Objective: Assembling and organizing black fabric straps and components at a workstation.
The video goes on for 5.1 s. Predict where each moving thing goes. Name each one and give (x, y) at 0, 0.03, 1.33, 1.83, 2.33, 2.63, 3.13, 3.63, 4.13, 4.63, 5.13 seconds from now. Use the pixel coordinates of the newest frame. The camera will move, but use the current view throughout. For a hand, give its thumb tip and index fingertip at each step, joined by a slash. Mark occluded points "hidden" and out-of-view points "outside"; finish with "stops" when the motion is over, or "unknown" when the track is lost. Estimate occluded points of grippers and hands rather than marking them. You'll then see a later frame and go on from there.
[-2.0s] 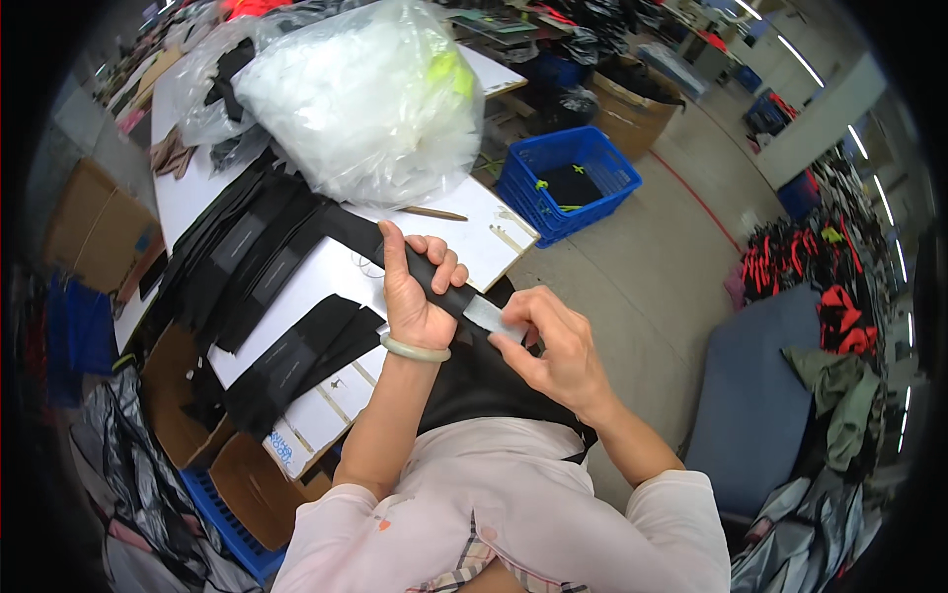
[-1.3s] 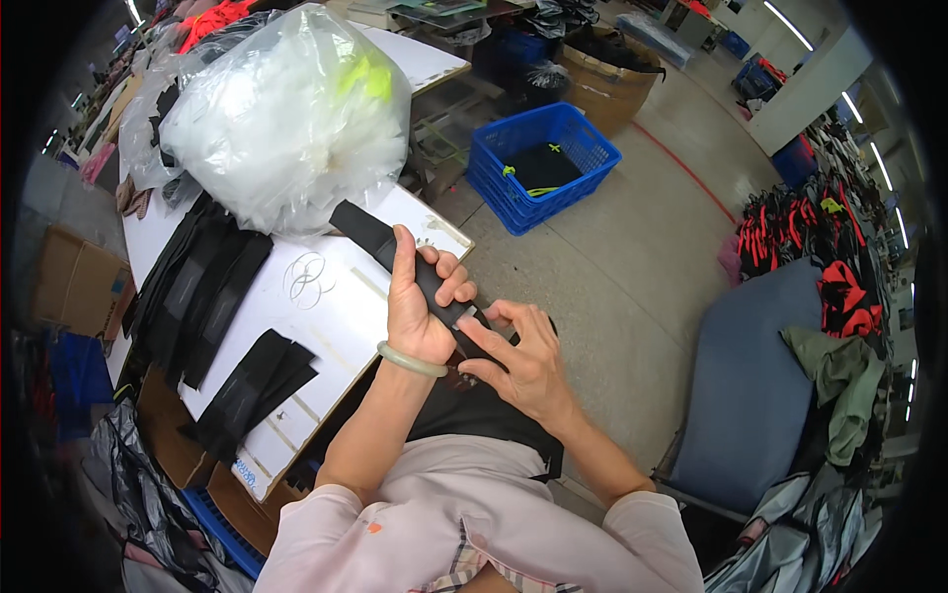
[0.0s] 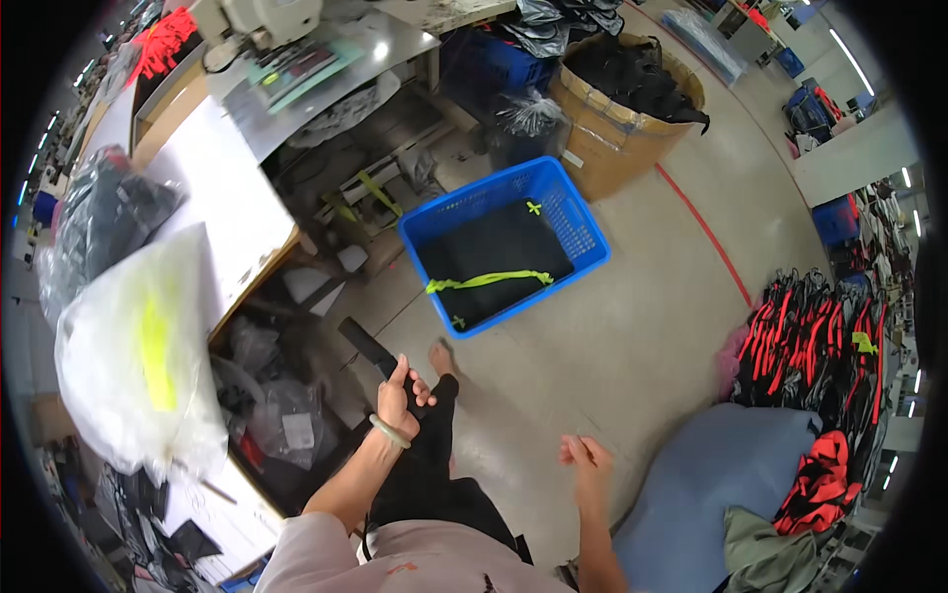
black fabric strap: (390, 368) (394, 352) (418, 205) (426, 183) (434, 175) (445, 175) (433, 175) (407, 262) (353, 457) (238, 547) (234, 545)
blue plastic crate with neon ties: (502, 248) (502, 248) (514, 270) (512, 271) (513, 267) (518, 267) (514, 258) (510, 248) (494, 256) stops
translucent plastic strip: hidden hidden (447, 155) (447, 155) (447, 155) (455, 157) (456, 175) (458, 211) (295, 551) (182, 576) (142, 533)
left hand: (401, 358)/(412, 380) (408, 334)/(419, 355) (429, 213)/(427, 219) (434, 189)/(429, 188) (438, 187)/(434, 177) (444, 184)/(438, 176) (437, 185)/(432, 181) (429, 266)/(428, 270) (390, 456)/(384, 452) (229, 534)/(230, 525) (223, 532)/(231, 530)
right hand: (570, 447)/(562, 447) (579, 437)/(572, 437) (579, 334)/(567, 322) (578, 340)/(568, 328) (582, 346)/(575, 329) (579, 346)/(570, 326) (573, 333)/(563, 322) (554, 311)/(543, 302) (389, 441)/(387, 437) (219, 469)/(222, 463) (197, 457)/(186, 447)

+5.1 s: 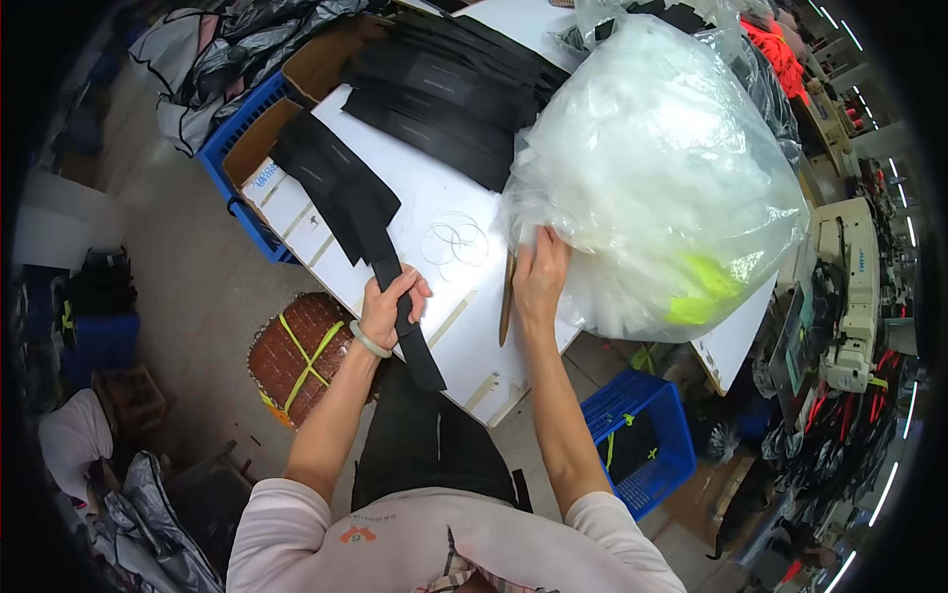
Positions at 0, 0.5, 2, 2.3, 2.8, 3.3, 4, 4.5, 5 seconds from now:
black fabric strap: (394, 286) (436, 258) (348, 143) (382, 156) (360, 195) (388, 255) (387, 278) (405, 320) (417, 318)
left hand: (412, 270)/(419, 283) (464, 276)/(475, 283) (348, 193)/(346, 199) (404, 158)/(392, 190) (370, 158)/(384, 193) (362, 229)/(382, 179) (368, 195)/(383, 155) (369, 336)/(403, 327) (393, 334)/(420, 330)
right hand: (532, 247)/(543, 229) (538, 257)/(541, 251) (346, 166)/(361, 150) (391, 151)/(407, 154) (344, 244)/(358, 253) (406, 320)/(419, 323) (420, 331)/(423, 322) (430, 356)/(437, 339) (436, 373)/(448, 356)

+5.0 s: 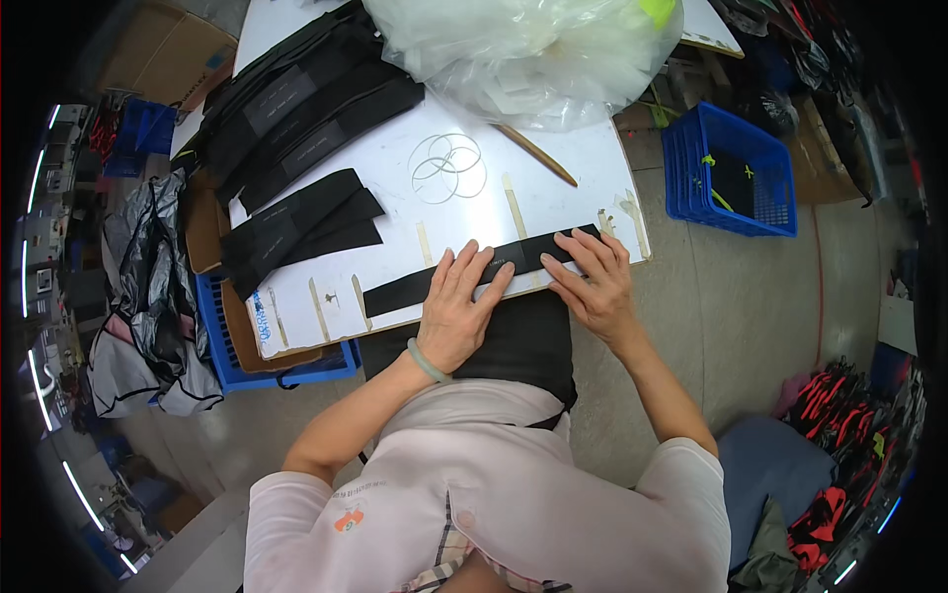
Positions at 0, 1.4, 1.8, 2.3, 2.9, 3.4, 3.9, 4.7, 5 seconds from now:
left hand: (489, 302)/(502, 269) (509, 300)/(523, 265) (519, 298)/(529, 258) (496, 301)/(520, 266) (506, 302)/(525, 265) (506, 301)/(524, 265) (506, 302)/(521, 266) (518, 311)/(533, 267) (507, 307)/(520, 270)
right hand: (556, 285)/(547, 261) (528, 278)/(521, 257) (415, 288)/(400, 265) (586, 244)/(599, 231) (598, 243)/(616, 232) (597, 241)/(614, 230) (527, 240)/(533, 220) (433, 276)/(437, 263) (411, 277)/(415, 263)

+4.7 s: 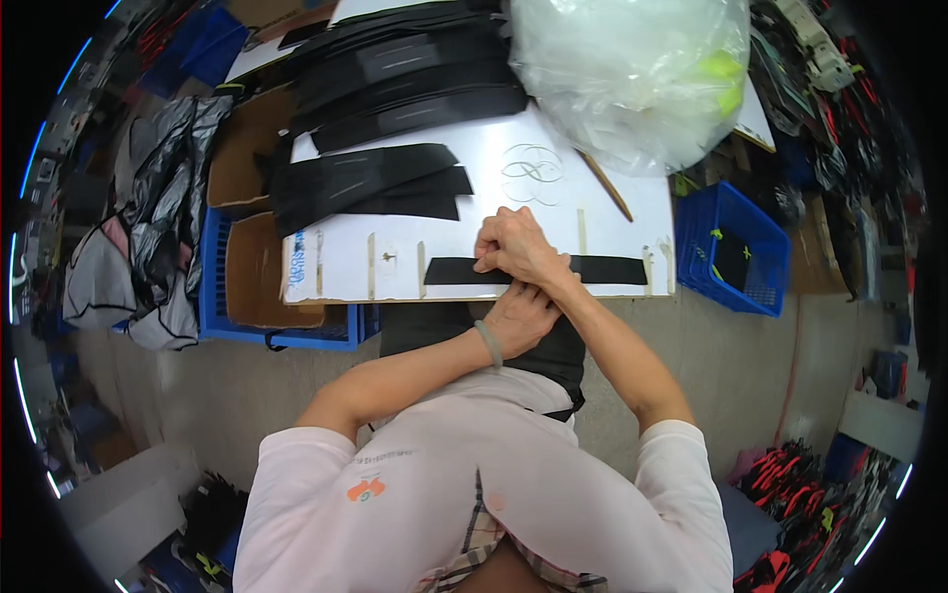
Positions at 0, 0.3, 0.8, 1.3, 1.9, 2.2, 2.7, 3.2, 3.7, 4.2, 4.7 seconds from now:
black fabric strap: (536, 270) (521, 269) (419, 218) (368, 196) (353, 200) stops
black fabric strap: hidden hidden (402, 119) (399, 141) (383, 136) (367, 158) (453, 195) (501, 177) (489, 199) (539, 182) (505, 194)
translucent plastic strip: hidden hidden hidden hidden hidden hidden hidden hidden hidden (562, 194) (549, 217)
left hand: (545, 319)/(569, 282) (537, 313)/(558, 282) (426, 236)/(438, 215) (386, 234)/(390, 186) (380, 192)/(370, 159) (375, 150)/(403, 131) (442, 157)/(464, 173) (483, 135)/(501, 161) (480, 135)/(479, 176) (568, 185)/(569, 183) (544, 192)/(536, 196)
right hand: (478, 270)/(486, 258) (466, 263)/(471, 252) (618, 235)/(617, 237) (439, 139)/(431, 121) (418, 158)/(416, 142) (447, 180)/(467, 161) (495, 223)/(504, 226) (506, 227)/(531, 203) (591, 130)/(604, 131) (580, 225)/(590, 217) (544, 224)/(563, 220)

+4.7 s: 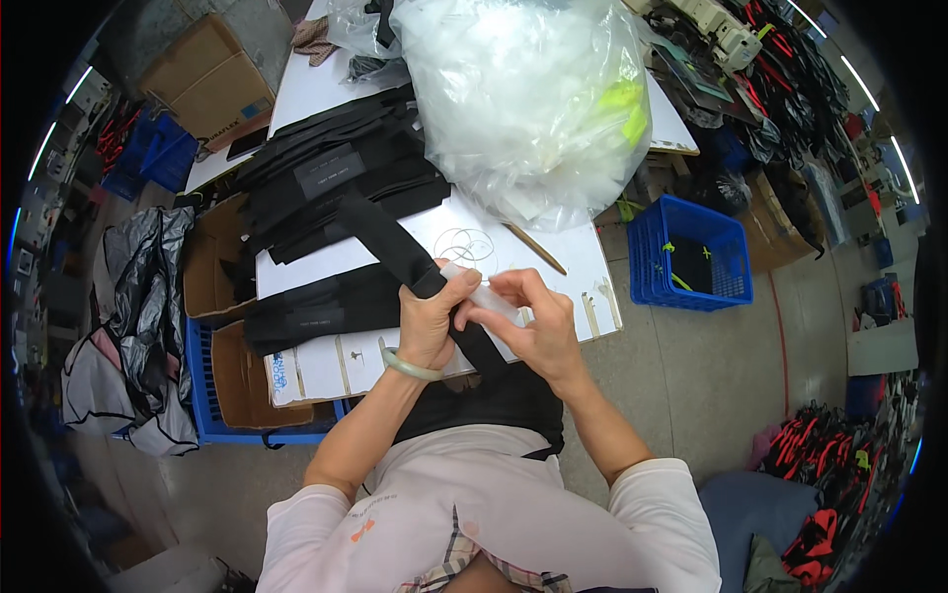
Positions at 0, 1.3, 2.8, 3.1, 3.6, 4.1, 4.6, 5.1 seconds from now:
black fabric strap: (432, 291) (405, 294) (386, 295) (517, 355) (498, 338) (495, 338) (490, 342) (488, 343)
translucent plastic strip: (483, 295) (466, 323) hidden hidden hidden hidden hidden hidden
left hand: (474, 275)/(469, 279) (352, 228)/(383, 254) (406, 278)/(459, 263) (499, 391)/(500, 373) (525, 391)/(527, 350) (497, 375)/(512, 339) (507, 373)/(519, 338) (506, 375)/(523, 339)
right hand: (480, 302)/(495, 295) (461, 335)/(481, 321) (474, 323)/(478, 284) (532, 337)/(532, 334) (534, 346)/(535, 339) (547, 344)/(540, 326) stops

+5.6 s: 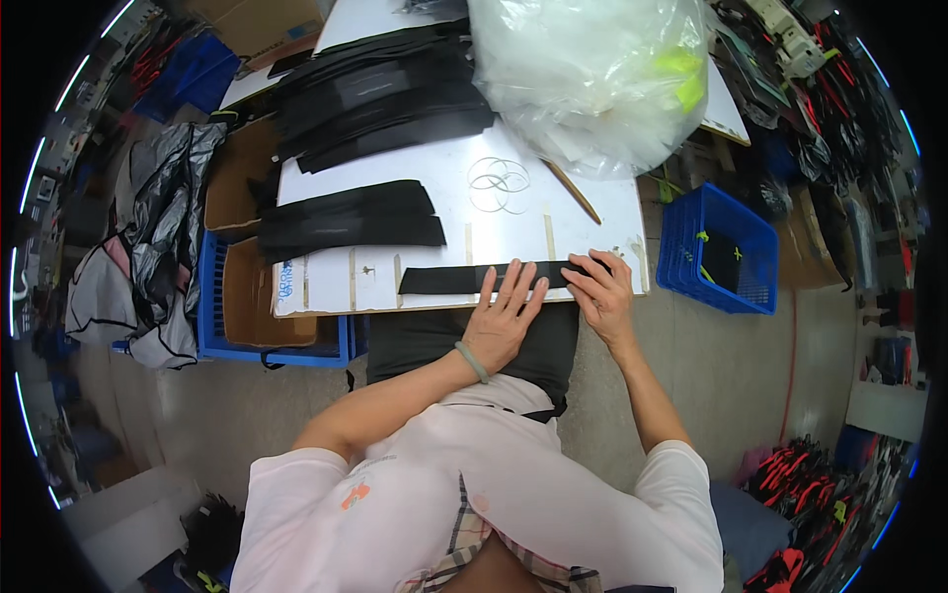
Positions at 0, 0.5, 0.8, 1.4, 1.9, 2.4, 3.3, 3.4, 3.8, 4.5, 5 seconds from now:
black fabric strap: (510, 277) (512, 276) (513, 277) (519, 276) (518, 280) (515, 285) (339, 215) (339, 219) (332, 209) stops
black fabric strap: hidden hidden hidden hidden hidden (400, 140) (385, 141) (385, 146) (391, 149) (355, 160) (394, 172)
right hand: (574, 288)/(570, 272) (586, 284)/(583, 270) (598, 275)/(599, 256) (596, 271)/(606, 266) (603, 270)/(610, 267) (614, 278)/(623, 273) (433, 149)/(422, 129) (424, 145)/(414, 129) (430, 156)/(424, 134) (420, 181)/(409, 156) (470, 233)/(481, 239)

